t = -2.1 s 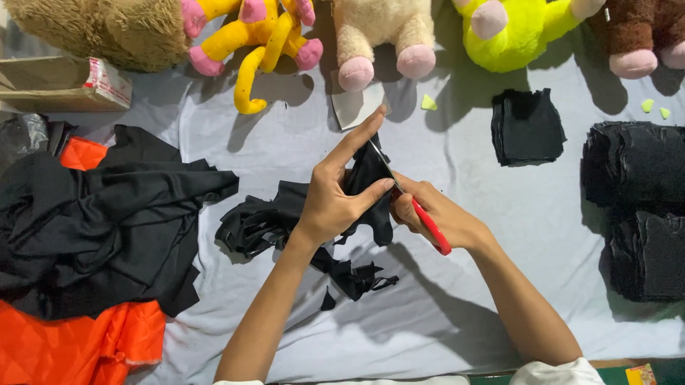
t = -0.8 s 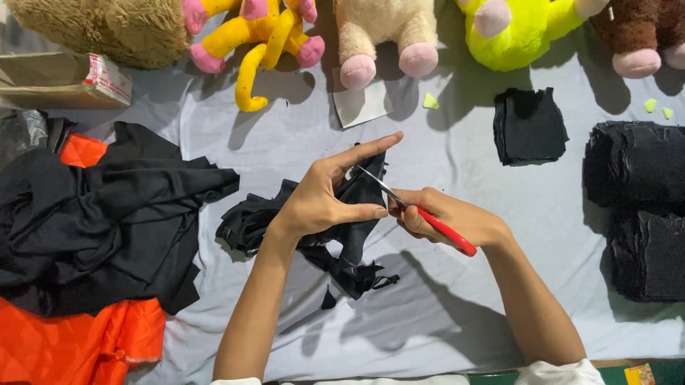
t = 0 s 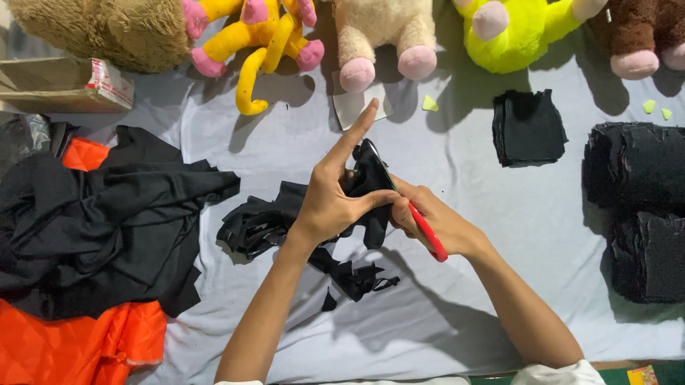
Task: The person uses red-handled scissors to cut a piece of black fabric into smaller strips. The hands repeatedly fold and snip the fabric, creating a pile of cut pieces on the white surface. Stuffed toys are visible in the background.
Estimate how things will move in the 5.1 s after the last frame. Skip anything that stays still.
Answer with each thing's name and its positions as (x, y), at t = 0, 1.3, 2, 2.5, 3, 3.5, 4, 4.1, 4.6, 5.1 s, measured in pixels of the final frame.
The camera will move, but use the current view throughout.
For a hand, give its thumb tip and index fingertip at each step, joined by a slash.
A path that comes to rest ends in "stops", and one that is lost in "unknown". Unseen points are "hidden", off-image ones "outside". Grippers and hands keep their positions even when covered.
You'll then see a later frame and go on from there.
red-handled scissors: (408, 203) (412, 192) (411, 193) (408, 199) (408, 198) (412, 189) (425, 177) (431, 177) (445, 167) (425, 194)
jagged piece of black fabric: (362, 192) (362, 193) (357, 189) (355, 191) (351, 193) (351, 190) (355, 193) (354, 194) (354, 194) (337, 191)
left hand: (408, 197)/(376, 106) (379, 165)/(378, 157) (369, 168)/(359, 160) (371, 176)/(361, 160) (364, 168)/(349, 166) (354, 154)/(359, 149) (375, 194)/(378, 155) (378, 193)/(378, 157) (382, 194)/(390, 187) (369, 189)/(368, 163)
right hand: (389, 189)/(385, 213) (398, 182)/(393, 207) (394, 185)/(393, 211) (393, 196)/(396, 212) (392, 190)/(395, 216) (391, 182)/(401, 196) (383, 181)/(422, 175) (386, 178)/(427, 174) (397, 169)/(437, 167) (408, 203)/(412, 206)

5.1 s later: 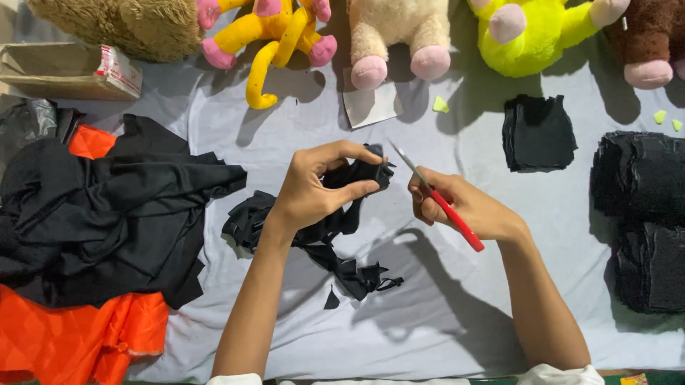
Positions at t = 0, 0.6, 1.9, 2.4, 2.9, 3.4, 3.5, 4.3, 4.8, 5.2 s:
red-handled scissors: (433, 194) (420, 214) (417, 200) (415, 201) (416, 199) stops
jagged piece of black fabric: (347, 187) (360, 191) (372, 191) stops
left hand: (378, 186)/(379, 160) (390, 195)/(399, 149) (410, 177)/(400, 117) (414, 180)/(395, 114) unknown
right hand: (417, 202)/(420, 205) (410, 231)/(401, 219) (406, 199)/(379, 191) (407, 202)/(377, 188) (407, 203)/(384, 202) (404, 203)/(390, 204) (412, 195)/(393, 205) (406, 197)/(395, 206) (405, 201)/(394, 206) (412, 190)/(397, 205)

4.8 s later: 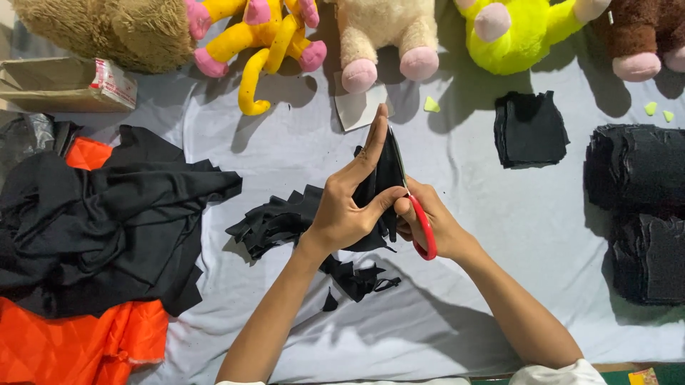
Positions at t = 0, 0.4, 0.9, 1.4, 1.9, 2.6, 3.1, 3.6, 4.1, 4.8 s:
red-handled scissors: (410, 196) (412, 197) (409, 196) (432, 183) (445, 170) (435, 171) (439, 172) (440, 170) (435, 173) (395, 208)
jagged piece of black fabric: (365, 194) (365, 193) (364, 193) (362, 195) (354, 195) (348, 199) (339, 203) (344, 204) (336, 204) (328, 207)
left hand: (410, 186)/(387, 120) (410, 186)/(387, 119) (410, 187)/(388, 119) (400, 187)/(384, 115) (387, 198)/(388, 125) (374, 200)/(397, 155) (374, 177)/(377, 173) (371, 176)/(378, 182) (366, 179)/(372, 175) (353, 172)/(363, 167)
right hand: (398, 201)/(388, 207) (404, 191)/(392, 206) (398, 200)/(389, 207) (421, 174)/(407, 175) (399, 177)/(435, 169) (392, 178)/(428, 173) (392, 176)/(430, 176) (395, 171)/(433, 174) (395, 171)/(428, 173) (386, 212)/(378, 215)

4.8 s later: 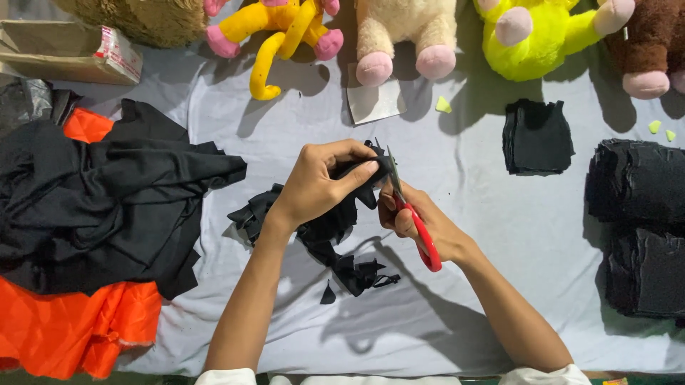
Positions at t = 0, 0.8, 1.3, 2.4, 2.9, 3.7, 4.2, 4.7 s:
red-handled scissors: (407, 206) (408, 204) (427, 185) (455, 169) (461, 163) (430, 178) (437, 166) (427, 174)
jagged piece of black fabric: (340, 201) (342, 201) (341, 201) (338, 188) (357, 194) (359, 206) (343, 194) (341, 201)
left hand: (369, 168)/(379, 163) (371, 169)/(380, 164) (374, 171)/(384, 166) (362, 162)/(360, 155) (376, 173)/(371, 169) (388, 174)/(374, 159) (356, 193)/(358, 210) (353, 224)/(360, 237)
right hand: (400, 209)/(387, 212) (397, 201)/(395, 215) (418, 179)/(403, 182) (405, 180)/(445, 172) (419, 164)/(452, 162) (397, 191)/(418, 180) (404, 172)/(424, 166) (394, 183)/(416, 173)

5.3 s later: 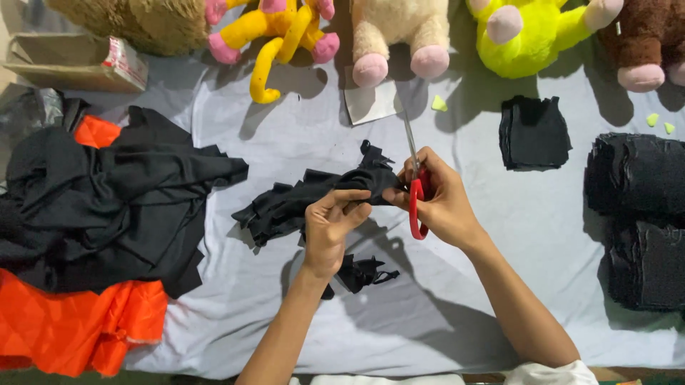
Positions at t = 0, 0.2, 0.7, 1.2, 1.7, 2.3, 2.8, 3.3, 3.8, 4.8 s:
red-handled scissors: (415, 178) (418, 187) (462, 158) (458, 159) (436, 181) (433, 219) (422, 205) (424, 209) (424, 210) (407, 207)
jagged piece of black fabric: (337, 190) (341, 196) (362, 183) (362, 188) (353, 182) (344, 175) (346, 177) stops
left hand: (370, 205)/(368, 194) (379, 194)/(375, 184) (405, 192)/(396, 161) (388, 170)/(403, 165) (375, 175)/(374, 145) (340, 172)/(347, 121) (343, 181)/(360, 119) (343, 186)/(368, 124) (344, 185)/(366, 117) (350, 144)/(360, 135)
right hand: (383, 196)/(407, 180) (386, 188)/(408, 180) (422, 160)/(456, 163) (418, 164)/(450, 166) (415, 179)/(424, 188) (415, 226)/(430, 238) (410, 208)/(409, 218) (420, 212)/(412, 225) (414, 213)/(414, 222) (388, 217)/(396, 215)

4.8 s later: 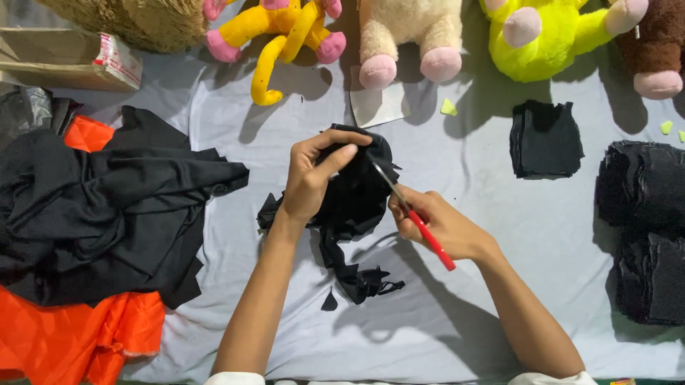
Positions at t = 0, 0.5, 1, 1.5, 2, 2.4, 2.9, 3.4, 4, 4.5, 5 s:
red-handled scissors: (412, 215) (416, 213) (459, 198) (437, 186) (450, 182) (459, 174) (435, 187) (462, 177) (474, 185) (466, 179) (471, 177)
jagged piece of black fabric: (351, 187) (351, 181) (358, 185) (361, 197) (370, 199) (374, 198) (363, 192) (373, 187) (383, 190) stops
left hand: (354, 150)/(364, 141) (355, 156)/(352, 114) (360, 144)/(369, 138) (380, 198)/(386, 155) (370, 183)/(393, 148) (392, 188)/(397, 131) (388, 181)/(398, 152) (377, 174)/(405, 156) (391, 176)/(396, 170) (381, 174)/(409, 148) (375, 185)/(404, 188)
right hand: (393, 225)/(401, 222) (409, 210)/(405, 227) (461, 209)/(438, 207) (399, 194)/(434, 185) (408, 179)/(439, 178) (423, 160)/(451, 171) (405, 176)/(430, 181) (422, 168)/(457, 173) (428, 167)/(466, 176) (423, 164)/(455, 174) (427, 162)/(460, 173)

